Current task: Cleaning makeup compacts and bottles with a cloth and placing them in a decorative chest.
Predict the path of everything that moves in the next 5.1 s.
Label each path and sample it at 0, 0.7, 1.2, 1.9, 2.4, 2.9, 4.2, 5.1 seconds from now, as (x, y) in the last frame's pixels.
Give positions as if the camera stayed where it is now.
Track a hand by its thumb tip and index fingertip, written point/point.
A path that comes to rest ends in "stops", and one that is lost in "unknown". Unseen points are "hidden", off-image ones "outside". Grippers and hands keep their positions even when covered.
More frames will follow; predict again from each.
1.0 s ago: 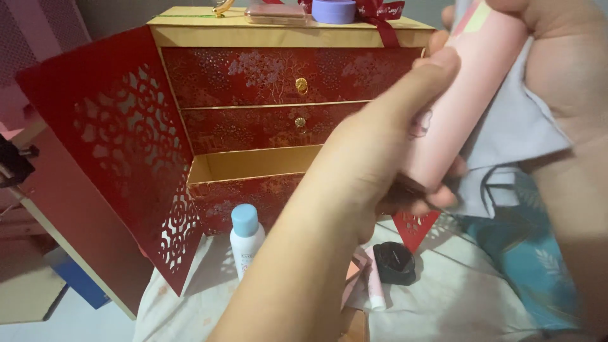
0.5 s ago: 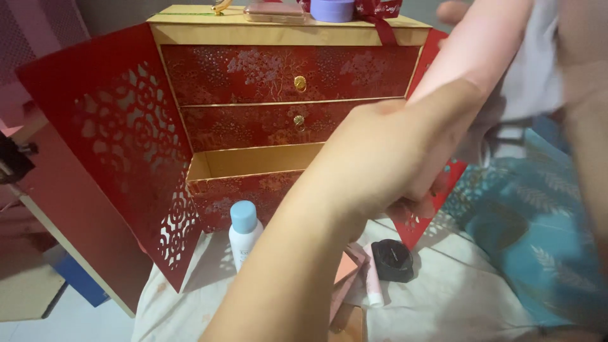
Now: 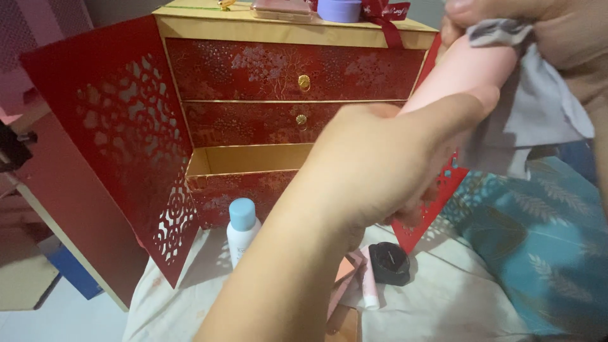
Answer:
pink cosmetic bottle: (461, 81) (440, 100) (415, 99) (416, 182) (418, 152) (411, 149) (412, 162) (411, 160)
light gray cloth: (532, 105) (529, 114) (470, 127) (467, 163) (421, 27) (414, 32) (471, 149) (471, 148)
left hand: (478, 104)/(430, 154) (457, 138)/(399, 119) (459, 118)/(422, 90) (464, 117)/(462, 129) (466, 95)/(463, 113) (455, 89)/(454, 107) (459, 101)/(450, 105) (460, 107)/(453, 111)
right hand: (446, 10)/(444, 22) (425, 14)/(419, 38) outside/(400, 6) (410, 9)/(418, 6) (425, 11)/(444, 11) outside/(418, 6) (399, 34)/(390, 49) (395, 30)/(382, 38)

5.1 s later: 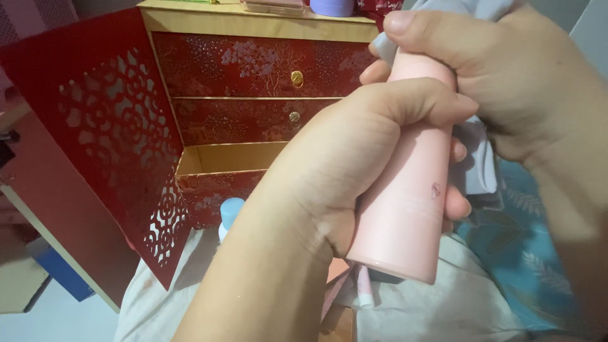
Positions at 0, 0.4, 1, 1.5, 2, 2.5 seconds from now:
pink cosmetic bottle: (413, 160) (407, 159) (401, 160) (402, 169) (399, 169) (397, 171)
light gray cloth: (475, 147) (468, 154) (470, 157) (434, 26) (434, 20) (442, 25)
left hand: (467, 105)/(457, 110) (457, 99)/(452, 113) (449, 112)/(446, 128) (453, 127)/(449, 139) (445, 131)/(442, 139) (442, 141)/(437, 148)
right hand: (400, 23)/(386, 31) (392, 22)/(391, 22) (390, 28)/(408, 10) (381, 46)/(401, 25) (383, 31)/(405, 13) (392, 44)/(420, 21)

